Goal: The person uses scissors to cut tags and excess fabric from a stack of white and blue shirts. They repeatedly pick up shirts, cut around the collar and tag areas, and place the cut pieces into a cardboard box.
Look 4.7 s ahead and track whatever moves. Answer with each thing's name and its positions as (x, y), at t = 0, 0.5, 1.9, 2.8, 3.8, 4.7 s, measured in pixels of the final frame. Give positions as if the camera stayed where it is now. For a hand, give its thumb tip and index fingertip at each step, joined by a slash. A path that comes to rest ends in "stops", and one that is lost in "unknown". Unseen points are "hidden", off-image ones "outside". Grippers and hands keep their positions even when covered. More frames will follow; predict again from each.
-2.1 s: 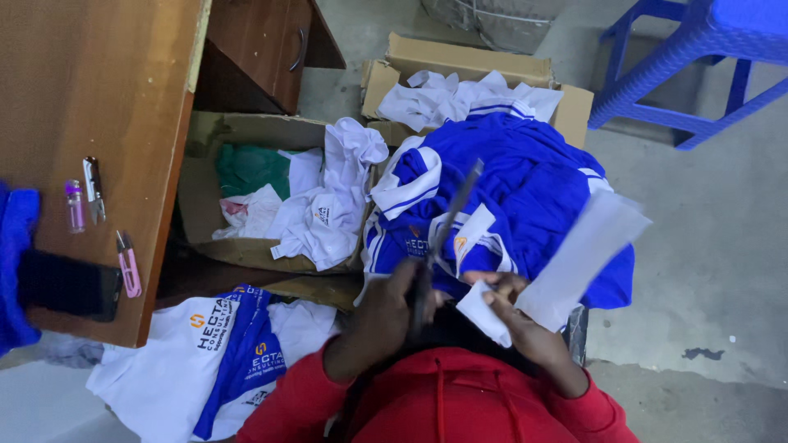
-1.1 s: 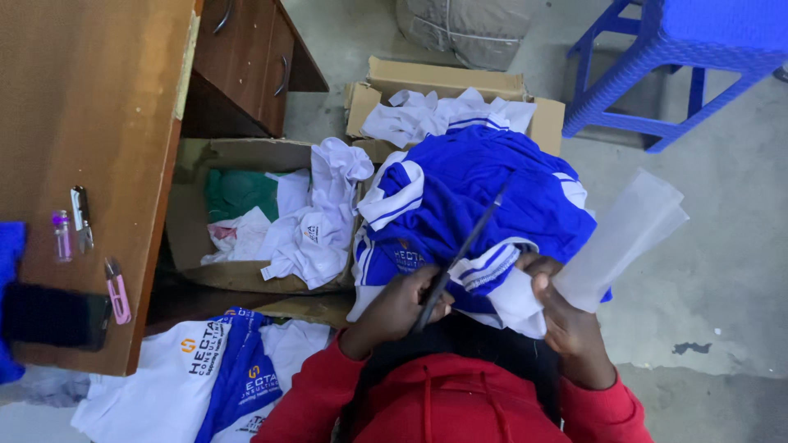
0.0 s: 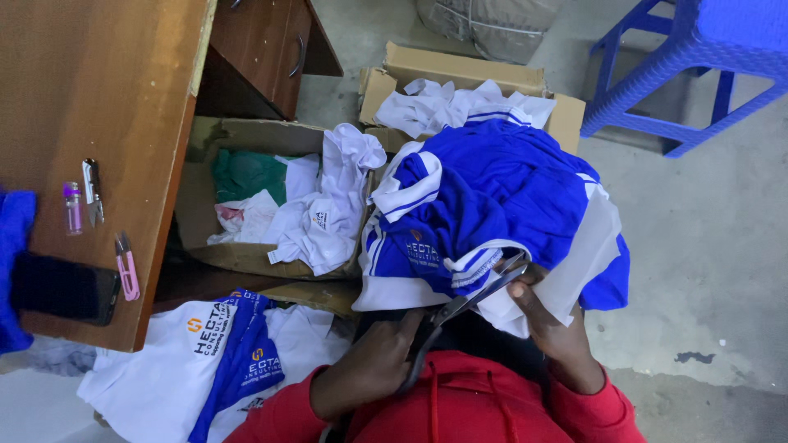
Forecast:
black-handled scissors: (441, 316) (386, 232) (272, 155) (474, 178) (453, 183) (480, 243)
blue polo shirt with white trim: (492, 203) (496, 207) (447, 199) (311, 230) stops
white backing fabric piece: (579, 261) (635, 232) (673, 203) (609, 89) hidden hidden
left hand: (425, 364)/(431, 324) (410, 271)/(400, 252) (289, 164)/(251, 156) (471, 227)/(451, 189) (470, 226)/(455, 200) (504, 310)/(501, 262)
right hand: (514, 293)/(513, 287) (572, 288)/(568, 291) (638, 230)/(622, 232) (575, 117)/(575, 127) (603, 132)/(591, 150) (502, 283)/(497, 278)

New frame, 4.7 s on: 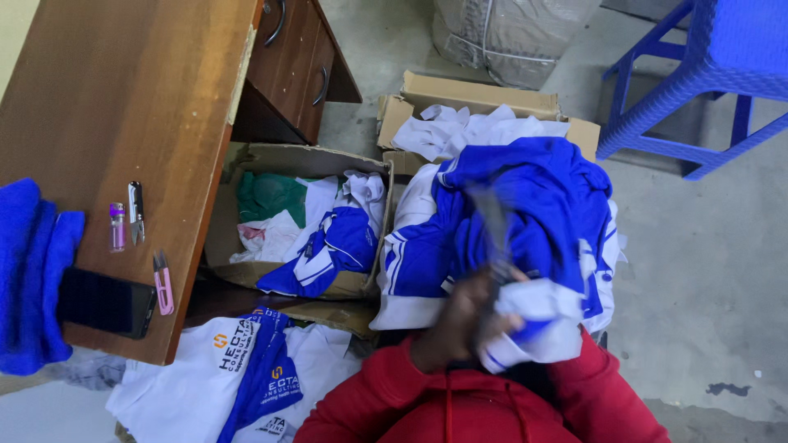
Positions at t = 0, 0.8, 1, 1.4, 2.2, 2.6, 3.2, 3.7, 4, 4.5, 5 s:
black-handled scissors: (495, 265) (524, 258) (448, 248) (499, 267) (483, 287) (515, 292) (509, 353) (510, 309) (516, 376) (462, 382) (481, 352)
white backing fabric piece: hidden (548, 235) (548, 264) (562, 277) (538, 286) (551, 287) (558, 276) (562, 281) (574, 282) (585, 284) (580, 286)
left hand: (521, 332)/(516, 284) (518, 310)/(510, 270) (477, 275)/(463, 254) (526, 295)/(510, 256) (501, 349)/(489, 332) (522, 362)/(539, 311) (503, 392)/(514, 375) (521, 378)/(539, 321) (524, 417)/(546, 372) (436, 414)/(459, 372) (466, 406)/(479, 371)
right hand: (518, 305)/(513, 300) (565, 250)/(552, 249) (574, 273)/(562, 268) (625, 301)/(640, 290) (526, 347)/(519, 334) (518, 326)/(513, 329) (561, 309)/(564, 310) (546, 326)/(558, 344) (573, 308)/(560, 294) (598, 290)/(577, 278) (581, 302)/(563, 290)

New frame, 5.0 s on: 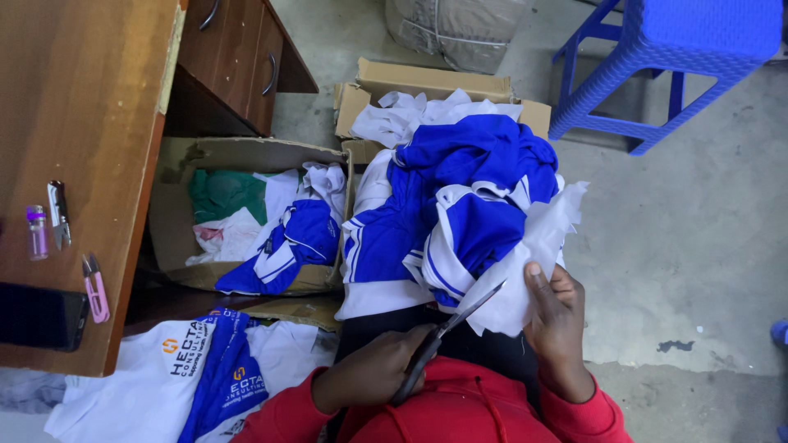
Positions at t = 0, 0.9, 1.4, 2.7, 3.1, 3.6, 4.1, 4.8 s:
black-handled scissors: (441, 331) (464, 312) (447, 311) (437, 332) (441, 318) (427, 325) (450, 318) (459, 311)
white backing fabric piece: (529, 258) (518, 273) (512, 278) (501, 301) (494, 312) (521, 314) (532, 279) (525, 287)
left hand: (427, 386)/(440, 350) (459, 370)/(461, 329) (432, 355)/(441, 318) (413, 386)/(417, 354) (415, 369)/(420, 344) (387, 357)/(411, 325) (424, 364)/(443, 323) (437, 353)/(447, 325)
right hand: (531, 274)/(515, 264) (514, 296)/(500, 296) (520, 291)/(518, 268) (496, 306)/(497, 274) (490, 311)/(489, 284) (524, 296)/(510, 281) (526, 297)/(523, 314) (516, 307)/(503, 304)

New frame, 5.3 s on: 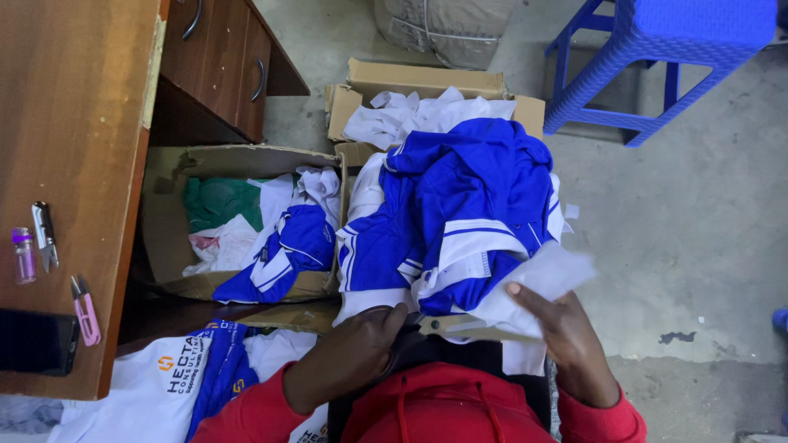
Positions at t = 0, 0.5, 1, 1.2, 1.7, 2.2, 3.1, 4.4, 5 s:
black-handled scissors: (431, 326) (443, 324) (460, 319) (461, 316) (437, 323) (421, 336) (418, 341) (375, 245) (453, 237)
blue polo shirt with white trim: (474, 209) (479, 206) (480, 205) (482, 205) (478, 207) (487, 209) (489, 211) (467, 213) (504, 210)
white backing fabric piece: (532, 295) (552, 294) (541, 316) (534, 317) (535, 339) (545, 341) (497, 357) hidden (542, 322)
left hand: (396, 354)/(412, 316) (419, 368)/(437, 316) (434, 364)/(447, 325) (440, 359)/(451, 330) (389, 349)/(419, 307) (387, 366)/(407, 333) (383, 378)/(400, 349) (392, 246)/(404, 225) (481, 291)/(453, 252)
right hand: (517, 292)/(519, 295) (527, 314)/(523, 298) (498, 334)/(495, 324) (496, 329)/(491, 308) (518, 326)/(507, 308) (535, 332)/(530, 333) (487, 353)/(484, 346) (465, 294)/(486, 252) (573, 253)/(563, 279)

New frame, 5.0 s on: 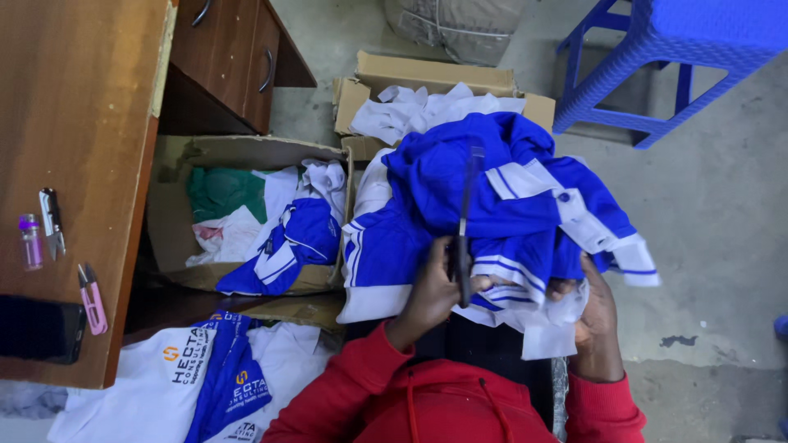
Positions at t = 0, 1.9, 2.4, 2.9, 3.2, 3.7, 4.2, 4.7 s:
black-handled scissors: (463, 234) (421, 171) (419, 174) (418, 177) (417, 179) (503, 269) (461, 254) (492, 277)
blue polo shirt with white trim: (511, 209) (282, 242) stops
blue polo shirt with white trim: (384, 252) (384, 252) (384, 252) (384, 252) (384, 252) (453, 218) (465, 213) (464, 206)
left hand: (490, 290)/(462, 250) (439, 199)/(444, 195) unknown
right hand: (584, 253)/(573, 280) (503, 64)/(500, 83) (464, 154)/(462, 149) (487, 137)/(493, 130) (567, 210)/(570, 222) (521, 279)/(530, 277) (485, 278)/(474, 266) (467, 260)/(476, 270)

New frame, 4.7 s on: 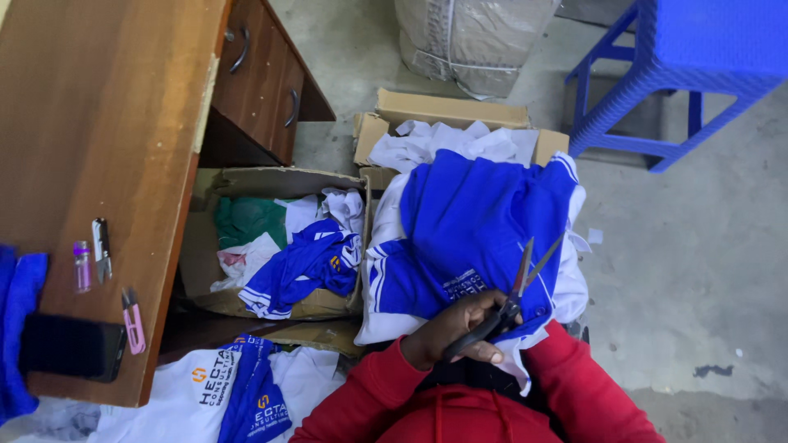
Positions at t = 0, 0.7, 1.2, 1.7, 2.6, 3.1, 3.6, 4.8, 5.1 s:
black-handled scissors: (511, 302) (407, 229) (466, 274) (416, 248) (472, 364) (470, 365) (483, 352) (493, 344) (487, 346)
blue polo shirt with white trim: (480, 234) (490, 226) (491, 207) (493, 207) (489, 236) (485, 235) (491, 233) stops
white backing fabric piece: hidden (502, 267) (540, 252) (497, 269) (571, 258) (572, 243) (575, 260) (565, 288) (561, 293)
left hand: (501, 369)/(517, 326) (423, 252)/(416, 232) (472, 295)/(468, 274) (431, 270)/(437, 256) (460, 405)/(480, 363) (456, 414)/(468, 385) (475, 397)/(485, 354) (495, 393)/(484, 366) (481, 392)/(476, 372)
right hand: (485, 285)/(494, 295) (520, 293)/(541, 315) (566, 272)/(574, 262) (523, 285)/(570, 259) (571, 279)/(557, 290) (579, 268)/(572, 295) (572, 294)/(558, 303) (546, 334)/(538, 328) (550, 323)/(546, 309)

